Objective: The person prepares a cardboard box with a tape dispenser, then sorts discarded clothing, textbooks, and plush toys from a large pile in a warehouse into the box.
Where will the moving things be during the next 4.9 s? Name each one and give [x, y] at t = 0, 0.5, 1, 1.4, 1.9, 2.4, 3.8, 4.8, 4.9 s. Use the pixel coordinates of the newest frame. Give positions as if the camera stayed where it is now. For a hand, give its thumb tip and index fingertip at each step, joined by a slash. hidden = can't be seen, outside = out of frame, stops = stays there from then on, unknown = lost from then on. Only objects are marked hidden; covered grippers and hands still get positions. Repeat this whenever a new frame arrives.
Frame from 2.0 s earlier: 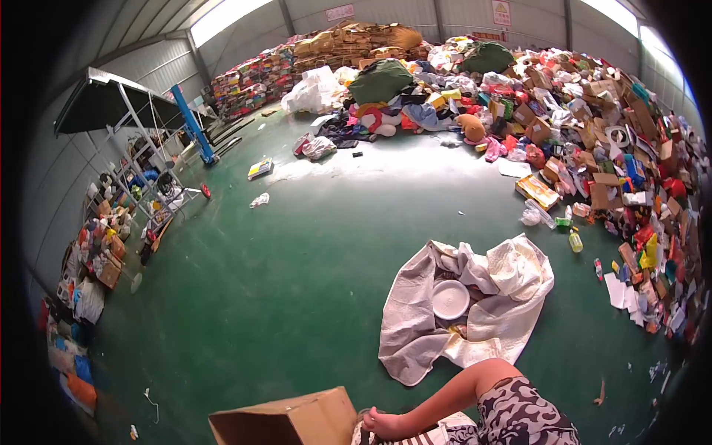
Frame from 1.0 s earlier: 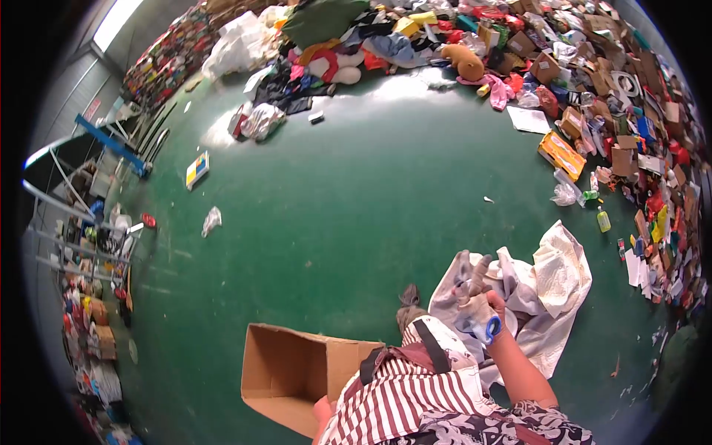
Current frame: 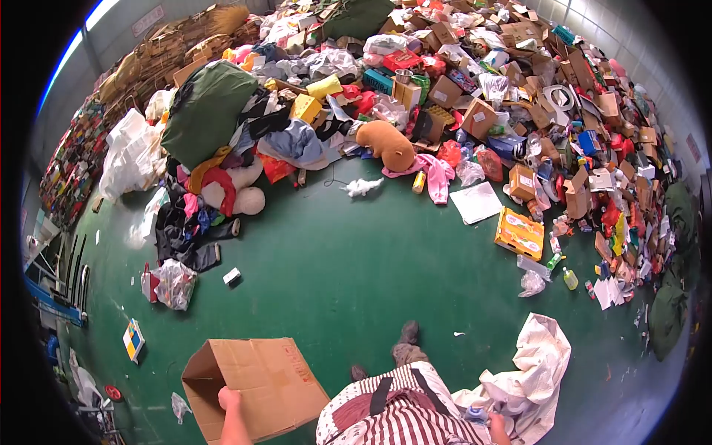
large open cardboard box: [251, 389] [245, 275] [284, 221] stops
left hand: [238, 390]/[234, 388] [264, 252]/[249, 236] [332, 175]/[328, 177] [354, 115]/[354, 117] [380, 112]/[379, 114] [389, 108]/[389, 108] [377, 110]/[379, 104] [372, 124]/[372, 126] [375, 122]/[374, 120]
right hand: [489, 414]/[489, 414] [489, 237]/[492, 234] [400, 153]/[404, 150] [387, 102]/[387, 103] [411, 75]/[406, 75] [393, 99]/[389, 101] [385, 110]/[387, 111] [372, 105]/[377, 107] [370, 100]/[377, 102]

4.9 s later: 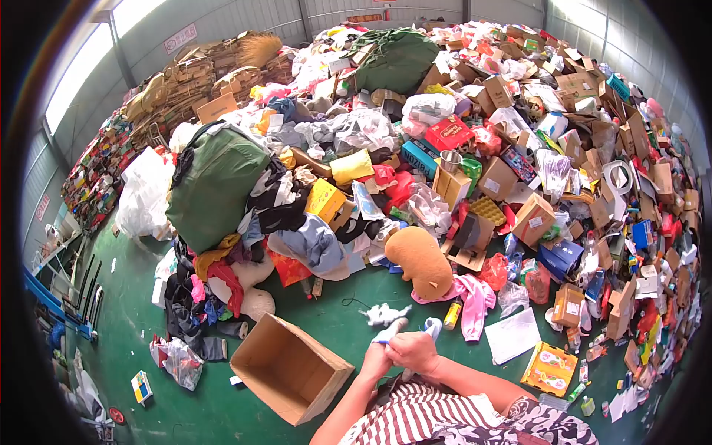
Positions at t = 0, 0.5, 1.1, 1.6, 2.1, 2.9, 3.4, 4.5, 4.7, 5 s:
left hand: [395, 346]/[395, 334] [372, 310]/[373, 303] [390, 329]/[398, 325] [397, 333]/[401, 332] [397, 318]/[403, 317] [428, 329]/[436, 324] [441, 344]/[440, 345] [444, 348]/[443, 335] [428, 360]/[432, 333] [444, 346]/[454, 319]
right hand: [387, 348]/[398, 349] [379, 367]/[390, 364] [381, 387]/[390, 385] [385, 392]/[393, 388] [386, 395]/[393, 391] [479, 285]/[480, 277] [468, 308]/[464, 307] [443, 353]/[449, 352] [457, 344]/[464, 345] [455, 339]/[462, 354]

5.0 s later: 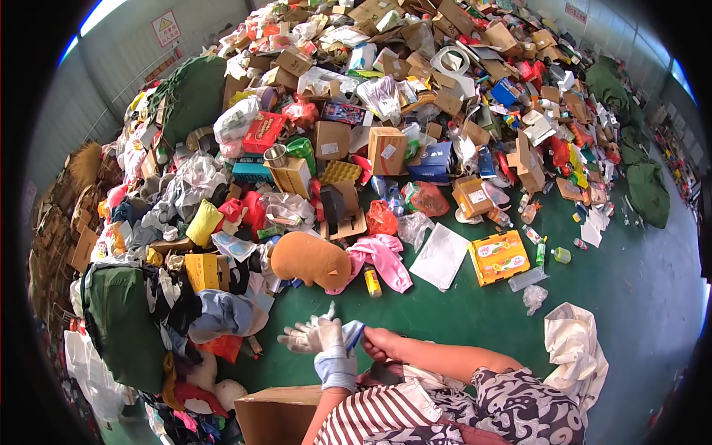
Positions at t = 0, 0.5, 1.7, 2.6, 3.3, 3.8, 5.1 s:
left hand: [346, 350]/[332, 323] [347, 356]/[337, 332] [382, 330]/[374, 309] [253, 300]/[249, 286] [229, 296]/[227, 290] [295, 357]/[305, 361] [297, 351]/[301, 353]
right hand: [359, 331]/[374, 339] [345, 346]/[348, 347] [350, 296]/[343, 321] [240, 297]/[249, 310] [251, 335]/[264, 334] [292, 325]/[295, 327] [286, 351]/[287, 353]

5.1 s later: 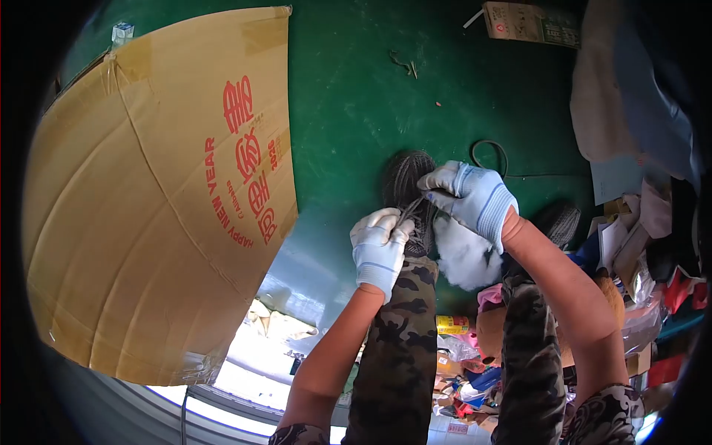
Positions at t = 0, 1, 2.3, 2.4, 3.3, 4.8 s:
left hand: [412, 226]/[403, 222] [327, 228]/[337, 224] [392, 246]/[383, 219] [390, 244]/[384, 224] [388, 254]/[387, 243] [394, 242]/[396, 245]
right hand: [433, 195]/[426, 185] [404, 184]/[384, 173] [428, 210]/[434, 208] [441, 204]/[427, 201] [410, 200]/[399, 190] [395, 244]/[391, 234]

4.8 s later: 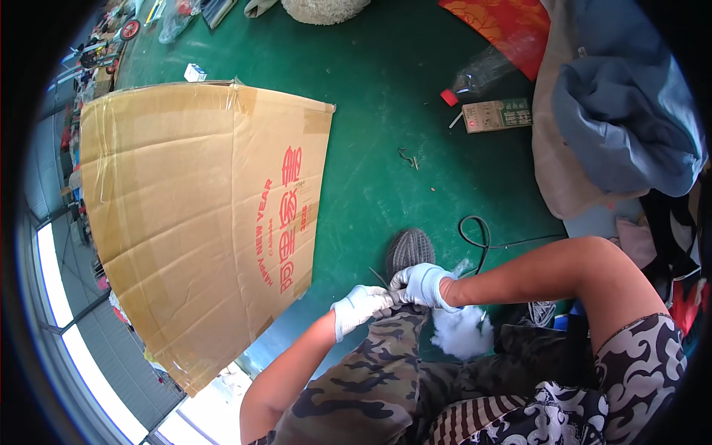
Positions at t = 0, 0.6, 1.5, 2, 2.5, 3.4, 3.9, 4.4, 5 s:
light blue and beige garment: [614, 117] [614, 117] [614, 117] [614, 117] [614, 117] [614, 117] [614, 117] [635, 86] hidden
small drink carton: [497, 116] [497, 116] [497, 116] [497, 116] [497, 116] [497, 116] [497, 116] [497, 116] [516, 118]
left hand: [393, 298]/[395, 304] [394, 301]/[392, 297] [400, 286]/[398, 293] [396, 295]/[399, 294] [398, 299]/[399, 289] [369, 313]/[366, 309] [527, 158]/[505, 97] [675, 228]/[673, 192] [590, 116]/[570, 90]
right hand: [394, 300]/[391, 294] [420, 294]/[419, 290] [407, 294]/[412, 292] [403, 295]/[407, 292] [401, 298]/[408, 287] [450, 300]/[446, 288] [635, 246]/[656, 224] [654, 157]/[637, 150] unknown

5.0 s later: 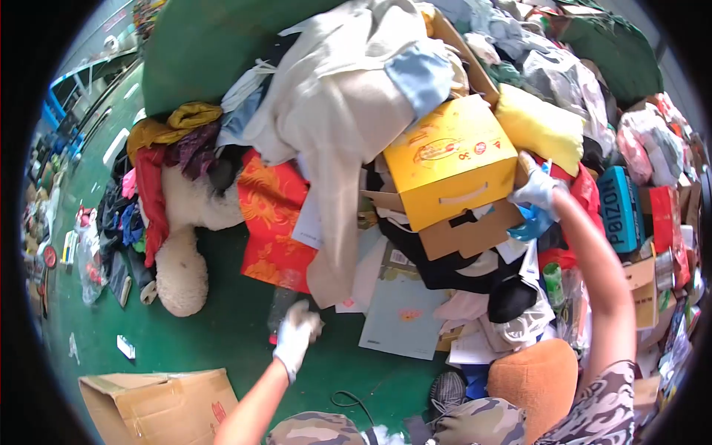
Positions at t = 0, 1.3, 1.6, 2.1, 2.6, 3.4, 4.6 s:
brown plush toy: [534, 384] [576, 379] [580, 387] [580, 387] [580, 387] [580, 387] hidden
pair of beige sneakers: [517, 323] [517, 323] [517, 323] [514, 322] [464, 338] [435, 344] [554, 381]
translucent plastic bag with red label: [523, 317] [523, 317] [523, 317] [519, 305] [473, 336] [455, 341] outside
left hand: [317, 318]/[308, 304] [339, 338]/[337, 333] [380, 335]/[377, 327] [467, 346]/[467, 325] [432, 364]/[435, 334] [415, 348]/[414, 342] [454, 351]/[466, 331]
right hand: [509, 190]/[515, 156] [517, 395]/[527, 382] [529, 370]/[542, 342] [532, 282]/[529, 285] [440, 362]/[436, 352] [489, 333]/[503, 318] [554, 398]/[573, 370]

